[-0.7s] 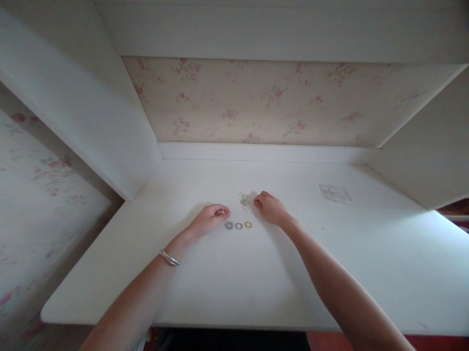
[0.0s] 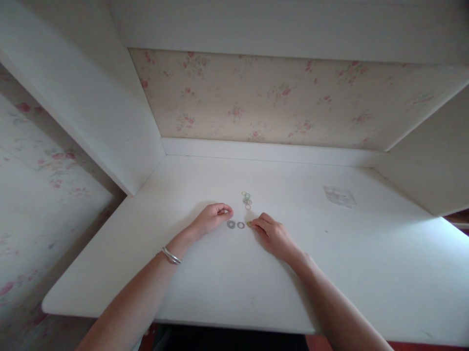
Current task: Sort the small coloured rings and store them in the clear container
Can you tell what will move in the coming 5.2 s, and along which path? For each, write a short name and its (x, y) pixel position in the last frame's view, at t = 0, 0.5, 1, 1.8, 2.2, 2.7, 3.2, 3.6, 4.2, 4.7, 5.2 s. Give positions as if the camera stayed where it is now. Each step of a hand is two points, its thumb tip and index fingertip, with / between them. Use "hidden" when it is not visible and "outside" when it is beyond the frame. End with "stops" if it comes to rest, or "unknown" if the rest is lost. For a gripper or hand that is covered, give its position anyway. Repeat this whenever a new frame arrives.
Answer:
small yellow ring: (244, 193) (244, 193) (241, 196) (248, 212) (253, 223) hidden hidden hidden hidden hidden hidden
small green ring: hidden hidden hidden hidden (250, 197) (248, 196) (257, 202) (261, 221) stops
left hand: (233, 214)/(234, 214) (240, 200)/(242, 200) (241, 197)/(241, 198) (252, 224)/(253, 228) (238, 215)/(239, 217) (228, 216)/(229, 216) (227, 215)/(229, 216) (228, 215)/(229, 216) (245, 207)/(246, 207) (249, 201)/(250, 204) (252, 201)/(249, 203)
right hand: (256, 226)/(250, 228) (265, 219)/(259, 221) (268, 214)/(264, 216) (268, 214)/(264, 217) (266, 213)/(262, 215) (252, 198)/(247, 198) (263, 205)/(259, 205) (269, 223)/(263, 223) stops

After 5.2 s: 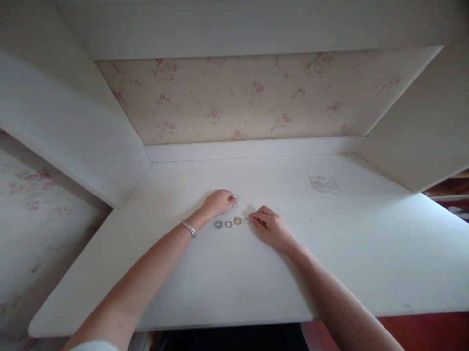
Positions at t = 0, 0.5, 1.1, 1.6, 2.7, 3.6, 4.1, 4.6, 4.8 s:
small green ring: (235, 200) (233, 197) (240, 208) (246, 219) (246, 219) hidden hidden hidden hidden
small green ring: hidden hidden hidden (238, 198) (239, 201) (244, 218) (243, 220) (245, 220) hidden
left hand: (236, 200)/(234, 202) (233, 195)/(234, 197) (248, 219)/(247, 222) (239, 212)/(241, 214) (215, 206)/(218, 207) (216, 209)/(219, 209) (217, 209)/(219, 210) (230, 203)/(232, 204) (233, 200)/(235, 200)
right hand: (254, 219)/(248, 219) (255, 219)/(248, 218) (259, 212)/(253, 212) (259, 213)/(253, 213) (244, 202)/(244, 203) (250, 215)/(247, 217) (248, 221)/(245, 223) (251, 217)/(247, 218) (251, 218)/(247, 217)

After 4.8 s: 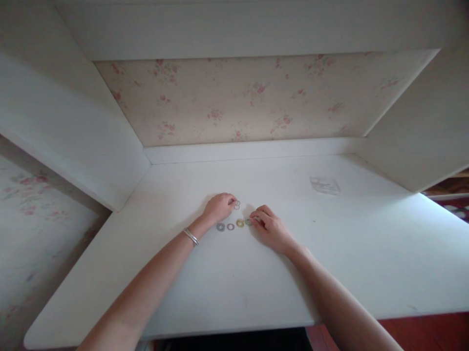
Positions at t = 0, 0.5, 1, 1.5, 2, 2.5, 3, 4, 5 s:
small blue ring: hidden (235, 198) (224, 222) (221, 222) (221, 224) (222, 226) (221, 227) (220, 227) hidden
left hand: (236, 202)/(237, 202) (234, 198)/(235, 198) (223, 223)/(225, 226) (219, 223)/(222, 223) (219, 226)/(222, 226) (221, 227)/(224, 230) (222, 230)/(225, 231) (217, 222)/(220, 221) (217, 222)/(220, 221)
right hand: (255, 220)/(251, 219) (254, 220)/(250, 219) (254, 219)/(249, 218) (253, 218)/(249, 219) (253, 218)/(249, 219) (252, 219)/(248, 219) (252, 212)/(249, 214) (240, 205)/(238, 206) (239, 207)/(240, 208)

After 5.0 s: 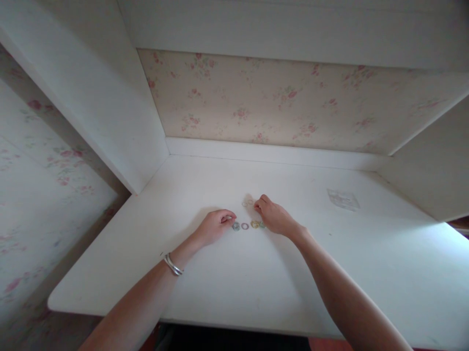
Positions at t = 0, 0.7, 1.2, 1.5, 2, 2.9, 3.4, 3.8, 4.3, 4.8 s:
small pink ring: (254, 206) (244, 225) (243, 225) (243, 225) hidden hidden hidden hidden hidden hidden
small pink ring: (245, 204) (245, 204) (245, 204) (245, 204) (247, 217) (245, 225) hidden hidden hidden hidden
small pink ring: hidden (255, 206) (255, 206) (255, 206) (255, 206) (255, 207) (249, 216) (244, 225) (245, 225) hidden
left hand: (234, 220)/(236, 219) (234, 219)/(237, 220) (244, 208)/(245, 207) (246, 206)/(246, 207) (249, 215)/(250, 219) (226, 211)/(227, 212) (227, 213)/(228, 215) (227, 213)/(227, 215) (238, 210)/(239, 211) (253, 204)/(252, 205)
right hand: (257, 208)/(256, 210) (249, 226)/(247, 228) (274, 211)/(271, 213) (274, 212)/(270, 214) (274, 212)/(271, 214) (260, 209)/(259, 212) (254, 215)/(252, 217) (248, 225)/(247, 228) (274, 218)/(270, 222) (281, 220)/(274, 222)

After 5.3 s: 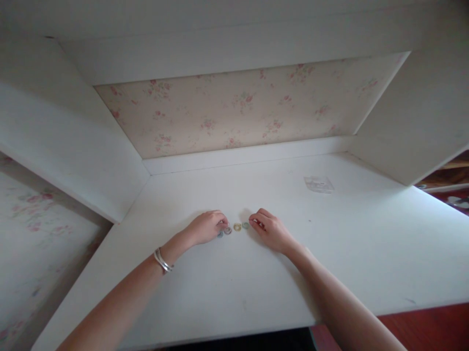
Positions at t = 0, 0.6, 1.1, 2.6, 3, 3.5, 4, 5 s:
clear compartment container: (319, 184) (319, 184) (319, 184) (319, 184) (319, 184) (316, 186) (260, 187) (224, 205)
clear plastic lid: (319, 182) (319, 182) (319, 182) (319, 182) (317, 183) (316, 184) (260, 185) (226, 202)
left hand: (226, 224)/(228, 228) (225, 225)/(228, 230) (210, 222)/(213, 222) (209, 223)/(212, 222) (209, 222)/(213, 222) (208, 222)/(212, 222) (212, 218)/(212, 212) (231, 216)/(220, 195)
right hand: (253, 221)/(249, 223) (256, 219)/(252, 221) (255, 219)/(252, 222) (257, 212)/(256, 213) (306, 181)/(314, 178) (309, 187)/(320, 184) (263, 192)/(263, 186) (232, 214)/(230, 206)

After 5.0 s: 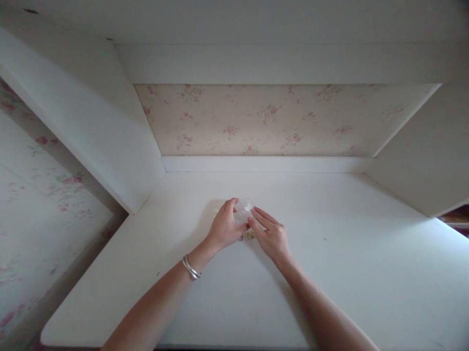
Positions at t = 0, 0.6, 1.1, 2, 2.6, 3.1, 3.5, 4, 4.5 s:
clear plastic lid: (245, 208) (255, 206) (289, 206) (299, 215) stops
left hand: (249, 223)/(240, 200) (250, 223)/(238, 200) (240, 220)/(232, 200) (231, 222)/(227, 206) (227, 223)/(227, 224) (226, 221)/(228, 218) (222, 227)/(236, 214) (220, 231)/(237, 217) (230, 230)/(231, 232)
right hand: (253, 221)/(249, 212) (265, 213)/(264, 206) (305, 206)/(298, 211) (303, 207)/(301, 205) (270, 218)/(267, 218) stops

